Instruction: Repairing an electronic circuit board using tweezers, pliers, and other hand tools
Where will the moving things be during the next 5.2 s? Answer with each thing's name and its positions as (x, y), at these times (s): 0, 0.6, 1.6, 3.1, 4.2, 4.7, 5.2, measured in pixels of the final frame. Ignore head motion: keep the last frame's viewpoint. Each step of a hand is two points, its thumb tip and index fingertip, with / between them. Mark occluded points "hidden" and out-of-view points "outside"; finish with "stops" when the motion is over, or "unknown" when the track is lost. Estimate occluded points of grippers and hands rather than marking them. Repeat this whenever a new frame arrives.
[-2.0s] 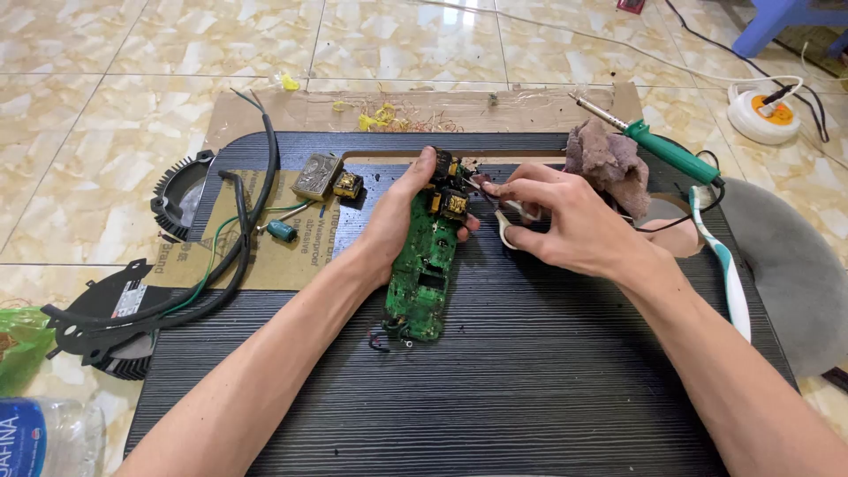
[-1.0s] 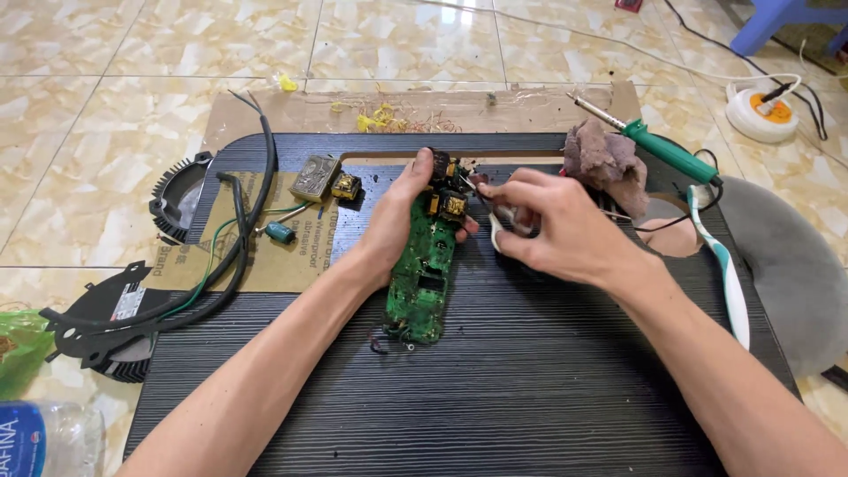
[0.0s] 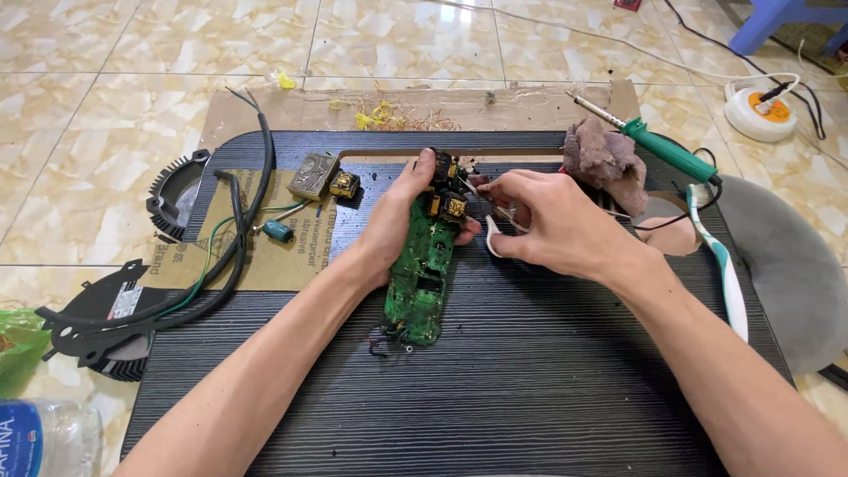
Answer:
white-handled scissors: (496, 217) (499, 213) (485, 206) (498, 210) (492, 208) (538, 233) (591, 256)
metal tweezers: hidden hidden hidden hidden hidden (531, 190) (552, 197)
left hand: (429, 150)/(443, 158) (419, 145)/(469, 183) (392, 143)/(448, 156) (412, 141)/(453, 172) (406, 142)/(449, 174) (407, 138)/(447, 165) (398, 138)/(452, 160)
right hand: (490, 241)/(495, 212) (510, 229)/(507, 212) (489, 233)/(481, 199) (509, 218)/(492, 208) (498, 227)/(487, 209) (557, 249)/(554, 243) (545, 200)/(566, 204)

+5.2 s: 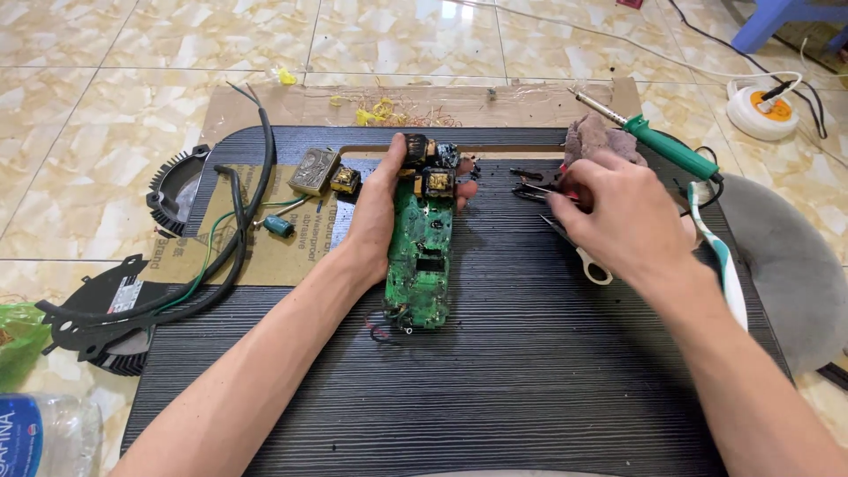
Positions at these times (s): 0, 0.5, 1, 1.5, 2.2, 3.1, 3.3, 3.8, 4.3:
green circuit board: (424, 233) (424, 234) (423, 240) (424, 249) (428, 244) (429, 244) (429, 241) (442, 122) (465, 159)
metal tweezers: (556, 195) (539, 177) (502, 193) (498, 201) (489, 190) (482, 188) (482, 184) (519, 178) (524, 170)
left hand: (402, 134)/(457, 156) (409, 131)/(463, 154) (427, 139)/(476, 160) (448, 148)/(487, 175) (427, 146)/(469, 171) (432, 146)/(473, 178) (421, 144)/(467, 170) (473, 124)/(451, 85) (476, 185)/(482, 152)
right hand: (550, 197)/(571, 201) (536, 178)/(532, 168) (499, 194)/(502, 198) (500, 210)/(508, 214) (483, 194)/(484, 200) (475, 184)/(481, 199) (471, 178)/(482, 198) (506, 181)/(520, 192) (522, 174)/(529, 181)

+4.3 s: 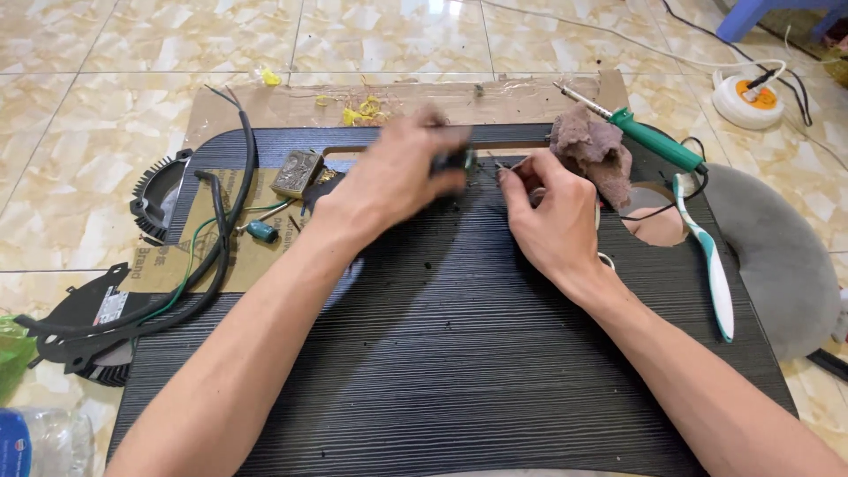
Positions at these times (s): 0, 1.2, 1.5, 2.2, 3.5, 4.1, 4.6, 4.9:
green circuit board: (448, 159) (398, 216) (402, 227) (401, 235) stops
metal tweezers: (507, 168) (488, 173) (481, 174) (481, 187) (512, 191) (517, 180) (513, 180) (510, 183)
left hand: (460, 185)/(465, 151) (381, 134)/(410, 147) (390, 131)/(436, 153) (420, 139)/(449, 164) (398, 136)/(426, 167) (401, 140)/(446, 167) (409, 146)/(443, 171) (409, 144)/(442, 167)
right hand: (505, 173)/(513, 179) (492, 179)/(494, 146) (486, 177)/(475, 165) (472, 189)/(474, 178) (506, 171)/(484, 167) (491, 187)/(488, 167) (485, 185)/(493, 175) (478, 188)/(486, 179)

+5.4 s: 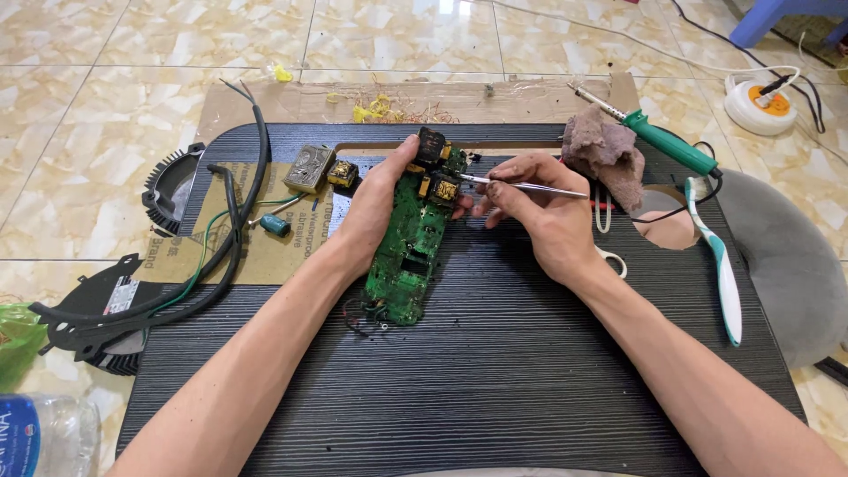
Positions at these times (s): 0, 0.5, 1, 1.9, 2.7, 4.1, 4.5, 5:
green circuit board: (412, 231) (414, 229) (415, 228) (389, 215) (409, 225) (410, 230) (408, 229) (404, 226)
metal tweezers: (523, 186) (515, 190) (515, 188) (529, 182) (546, 164) (533, 171) (535, 165) (526, 176)
left hand: (423, 140)/(450, 163) (427, 141)/(451, 163) (424, 137)/(450, 159) (369, 127)/(413, 148) (400, 127)/(437, 154) (405, 137)/(430, 161) (408, 135)/(426, 156) (393, 138)/(428, 160)
right hand: (490, 188)/(495, 180) (476, 191)/(482, 182) (480, 190)/(484, 180) (511, 166)/(486, 152) (531, 153)/(501, 145) (500, 167)/(493, 155) (507, 159)/(497, 148) (498, 176)/(483, 166)

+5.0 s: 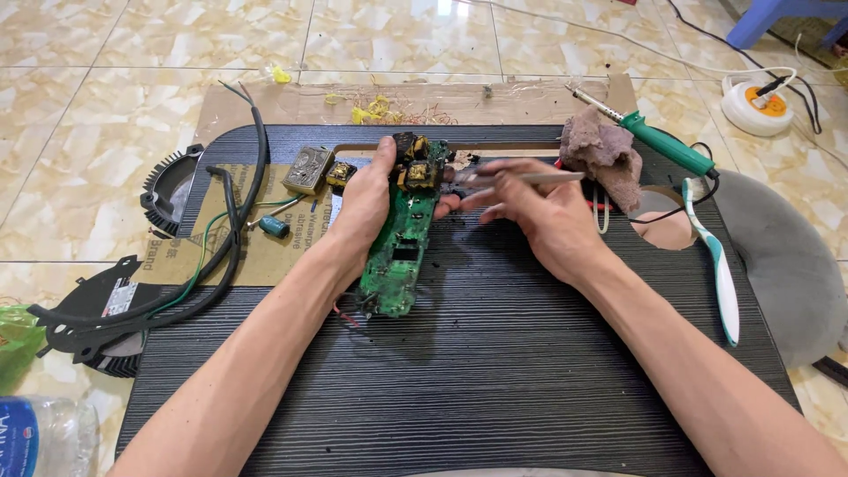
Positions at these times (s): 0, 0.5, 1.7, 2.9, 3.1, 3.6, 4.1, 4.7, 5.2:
green circuit board: (403, 228) (402, 231) (398, 239) (424, 224) (422, 223) (423, 226) (422, 231) (426, 231) (455, 231)
metal tweezers: (525, 178) (521, 178) (495, 176) (503, 206) (499, 214) (503, 175) (495, 185) (507, 175) (513, 190)
left hand: (392, 140)/(427, 162) (426, 148)/(436, 172) (437, 156)/(441, 180) (410, 133)/(418, 143) (402, 133)/(393, 147) (412, 142)/(417, 144) (405, 147)/(416, 151) (413, 149)/(429, 154) (410, 148)/(426, 147)
right hand: (497, 178)/(482, 168) (485, 179)/(479, 163) (491, 173)/(475, 171) (465, 206)/(469, 189) (457, 210)/(459, 202) (471, 177)/(478, 162) (452, 187)/(465, 174) (462, 176)/(471, 166) (464, 184)/(477, 174)

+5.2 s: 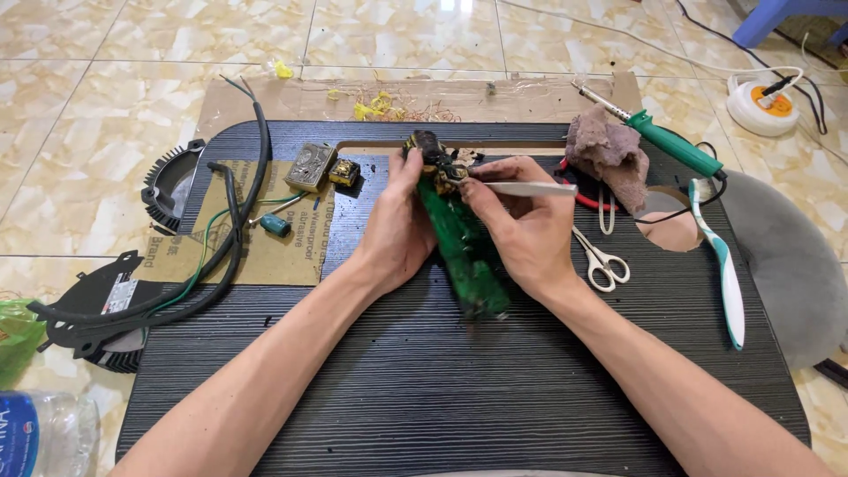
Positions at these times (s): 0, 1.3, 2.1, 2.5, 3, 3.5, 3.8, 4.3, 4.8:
green circuit board: (457, 229) (437, 231) (431, 228) (430, 226) (432, 226) (434, 225) (436, 226) (444, 230) (447, 231)
metal tweezers: (517, 188) (522, 205) (525, 227) (513, 228) stops
red-handled pliers: (576, 191) (576, 191) (566, 183) (563, 180) (545, 167) (535, 179) (518, 167) (480, 188) (489, 183)
left hand: (413, 144)/(429, 143) (405, 138)/(449, 151) (411, 139)/(459, 149) (404, 140)/(444, 148) (410, 146)/(446, 148) (414, 148)/(447, 145) (421, 155)/(442, 139) (471, 181)/(426, 123) (488, 205)/(422, 125)
right hand: (467, 182)/(480, 171) (461, 193)/(478, 196) (524, 199)/(512, 200) (559, 194)/(573, 181) (548, 185)/(565, 177) (537, 196)/(537, 169) (518, 186)/(520, 156) (473, 205)/(472, 174) (489, 190)/(477, 157)

